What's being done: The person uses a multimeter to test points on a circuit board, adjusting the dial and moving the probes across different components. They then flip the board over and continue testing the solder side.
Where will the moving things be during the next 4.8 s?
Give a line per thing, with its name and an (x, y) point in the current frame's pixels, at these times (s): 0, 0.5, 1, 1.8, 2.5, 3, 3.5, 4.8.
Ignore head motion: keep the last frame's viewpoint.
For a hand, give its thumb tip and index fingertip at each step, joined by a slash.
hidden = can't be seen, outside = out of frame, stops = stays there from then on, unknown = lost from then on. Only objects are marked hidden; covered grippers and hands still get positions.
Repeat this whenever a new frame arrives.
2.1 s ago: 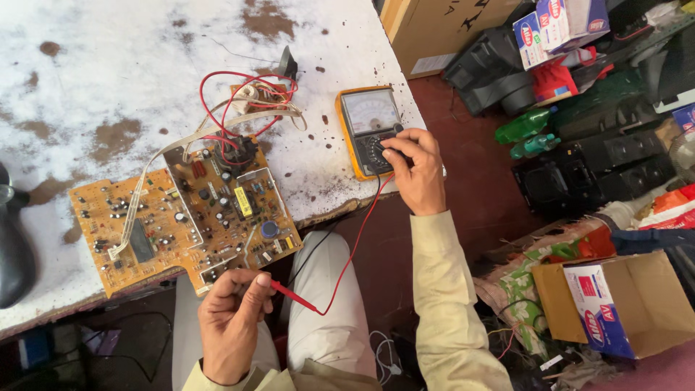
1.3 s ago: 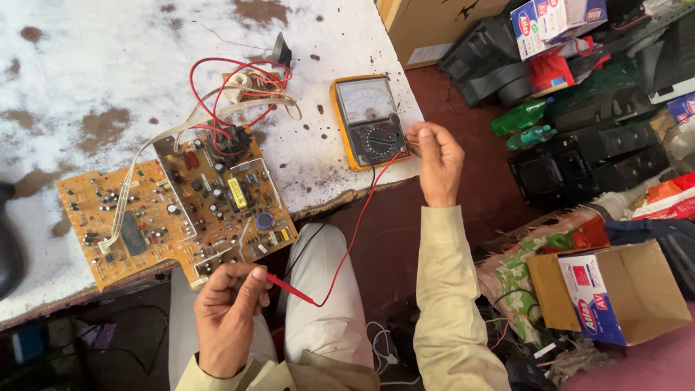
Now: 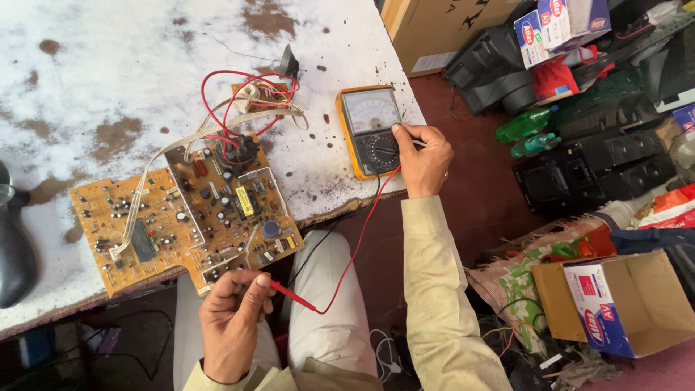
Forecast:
red multimeter probe: (291, 294) (280, 289) (282, 288) (271, 278) (266, 329) (152, 369) (148, 369) (76, 279)
black multimeter probe: hidden hidden hidden (250, 288) (132, 376) (102, 384) (93, 388) outside
left hand: (262, 282)/(266, 282) (248, 275)/(254, 277) (252, 274)/(257, 274) (244, 268)/(250, 268) (120, 339)/(134, 322) (103, 365)/(122, 341) (94, 365)/(114, 342) outside
right hand: (397, 127)/(404, 125) (397, 117)/(406, 110) (398, 116)/(403, 111) (280, 297)/(278, 251) (280, 320)/(256, 320) (145, 370)/(144, 351) (134, 370)/(134, 350) (53, 285)/(63, 265)

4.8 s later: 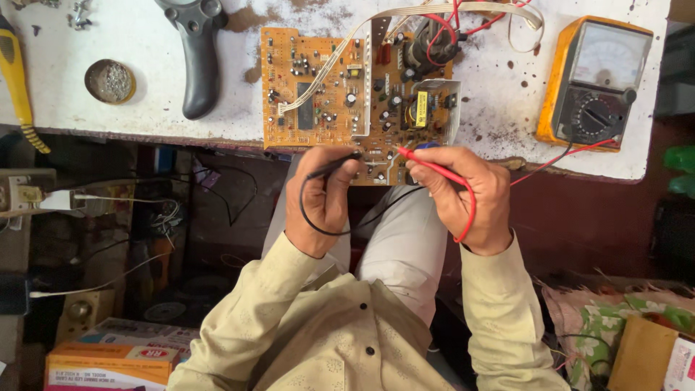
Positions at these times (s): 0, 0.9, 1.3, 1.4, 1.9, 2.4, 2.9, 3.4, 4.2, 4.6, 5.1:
red multimeter probe: (432, 166) (419, 156) (435, 153) (437, 151) (434, 147) (525, 114) (494, 134) (470, 131) (463, 111) stops
black multimeter probe: (331, 166) (341, 156) (346, 159) (346, 157) (342, 153) (351, 146) (383, 136) (388, 127) (387, 117) (390, 116) (384, 119)
left hand: (351, 162)/(349, 152) (346, 155)/(355, 142) (359, 153)/(366, 140) (359, 153)/(364, 139) (358, 147)/(364, 132) (369, 142)/(370, 127) (391, 137)/(392, 124) (399, 129)/(397, 114) (397, 119)/(399, 104) stops
right hand: (418, 164)/(423, 152) (401, 152)/(406, 145) (415, 151)/(423, 143) (415, 150)/(422, 142) (414, 144)/(420, 137) (522, 108)/(519, 96) (477, 137)/(486, 122) (454, 126)/(460, 114) (448, 104)/(452, 100) stops

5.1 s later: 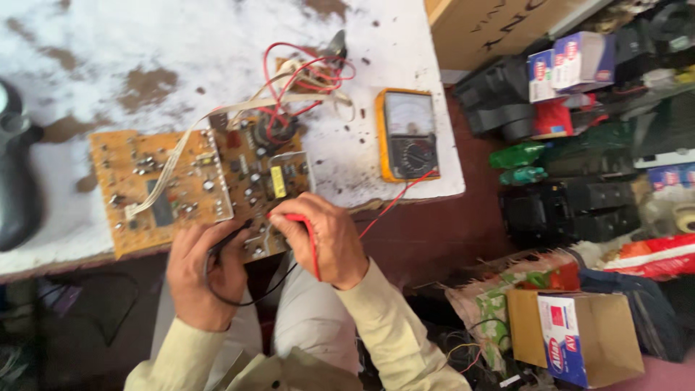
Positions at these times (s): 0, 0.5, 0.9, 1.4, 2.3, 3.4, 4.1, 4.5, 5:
red multimeter probe: (288, 217) (288, 217) (288, 214) (292, 210) (291, 206) (298, 206) stops
black multimeter probe: (229, 237) (230, 237) (231, 233) (232, 229) (232, 228) (238, 229) stops
left hand: (240, 235)/(237, 224) (236, 235)/(237, 222) (240, 233)/(236, 223) (240, 229)/(237, 220) (242, 224)/(240, 214) (247, 226)/(244, 213) (251, 220)/(248, 212) (247, 226)/(249, 209) (251, 226)/(251, 211)
right hand: (275, 218)/(277, 211) (277, 220)/(277, 214) (274, 213)/(277, 208) (278, 209)/(279, 203) (278, 207)/(280, 200) (284, 203)/(286, 197) stops

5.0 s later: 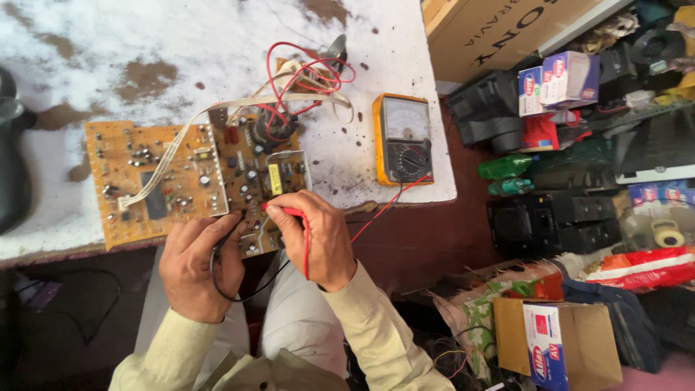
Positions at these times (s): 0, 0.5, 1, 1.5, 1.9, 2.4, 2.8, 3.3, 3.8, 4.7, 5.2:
red multimeter probe: (283, 210) (351, 211) (321, 216) (299, 199) (298, 199) (294, 197) (295, 198) (291, 201) (293, 199) (295, 202) (302, 201)
black multimeter probe: (228, 232) (209, 275) (221, 263) (246, 222) (245, 221) (243, 220) (242, 223) (240, 224) (243, 222) (239, 227) (266, 255)
left hand: (237, 230)/(237, 215) (223, 264)/(217, 250) (233, 254)/(228, 240) (254, 217)/(251, 203) (254, 213)/(250, 201) (253, 213)/(249, 201) (251, 214)/(249, 203) (251, 217)/(249, 206) (252, 216)/(249, 205) (253, 218)/(250, 208) (249, 235)/(262, 214)
right hand: (272, 207)/(275, 202) (347, 209)/(343, 200) (313, 215)/(310, 205) (288, 196)/(290, 190) (287, 196)/(289, 190) (282, 194)/(284, 188) (282, 196)/(282, 192) (280, 199)/(282, 193) (280, 197)/(285, 193) (281, 201)/(284, 196) (291, 204)/(290, 194)

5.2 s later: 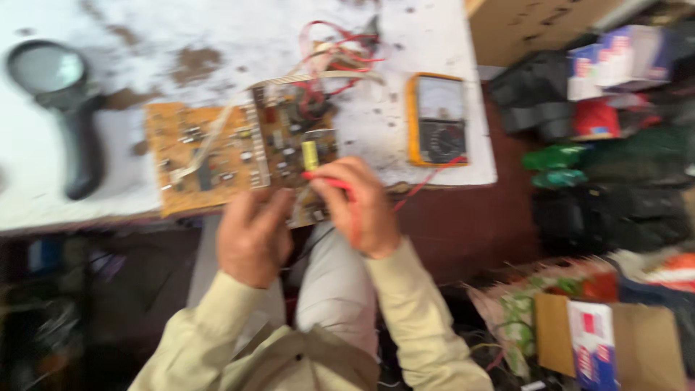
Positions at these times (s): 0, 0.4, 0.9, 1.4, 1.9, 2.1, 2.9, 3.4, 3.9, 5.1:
red multimeter probe: (328, 180) (309, 236) (267, 234) (286, 207) (285, 204) (281, 195) (279, 191) (275, 193) (280, 199) (295, 188)
black multimeter probe: (294, 231) (314, 253) (385, 190) (342, 183) (330, 174) (328, 172) (324, 170) (319, 172) (322, 172) (319, 183)
orange circuit board: (248, 155) (248, 155) (248, 155) (248, 155) (248, 155) (248, 155) (248, 155) (248, 155) (248, 155) (248, 141)
left hand: (278, 212)/(290, 191) (304, 237)/(296, 227) (289, 216)/(264, 219) (293, 204)/(288, 189) (288, 201)/(287, 185) (282, 195)/(286, 178) (280, 191)/(283, 178) (276, 197)/(281, 181) (275, 199)/(286, 181) (296, 195)/(296, 171)
right hand: (318, 183)/(317, 173) (320, 237)/(302, 216) (364, 176)/(363, 165) (328, 182)/(327, 169) (319, 174)/(322, 167) (316, 171)/(319, 165) (312, 167)/(316, 164) (308, 171)/(313, 168) (311, 171)/(314, 167) (311, 179)/(310, 165)

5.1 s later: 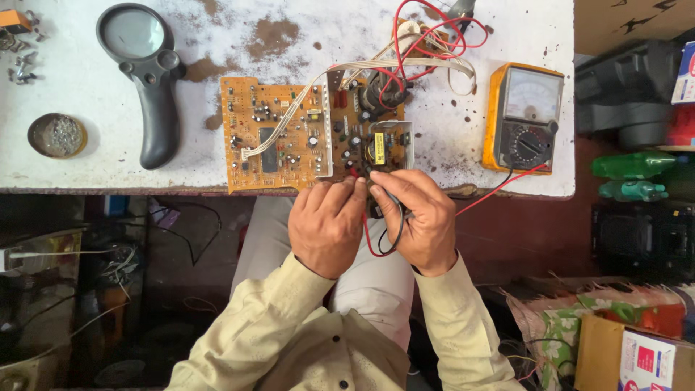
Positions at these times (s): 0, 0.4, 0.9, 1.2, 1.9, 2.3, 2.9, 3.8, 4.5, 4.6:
black multimeter probe: (386, 192) (385, 186) (378, 184) (373, 184) (372, 186) (373, 192) (380, 190) (382, 189) (401, 186) (409, 181)
left hand: (358, 200)/(361, 176) (361, 195)/(363, 174) (354, 193)/(357, 177) (353, 194)/(355, 178) (353, 193)/(353, 186) (351, 201)/(354, 189) (355, 201)/(362, 187) (356, 198)/(363, 185) (365, 195)/(365, 185) (367, 192)/(368, 181)
right hand: (377, 187)/(378, 172) (376, 181)/(377, 168) (368, 179)/(370, 167) (364, 179)/(366, 167) (364, 180)/(364, 170) (365, 186)/(366, 173) (369, 188)/(373, 175) (373, 185)/(375, 173) (391, 182)/(392, 170) (402, 180)/(401, 166)

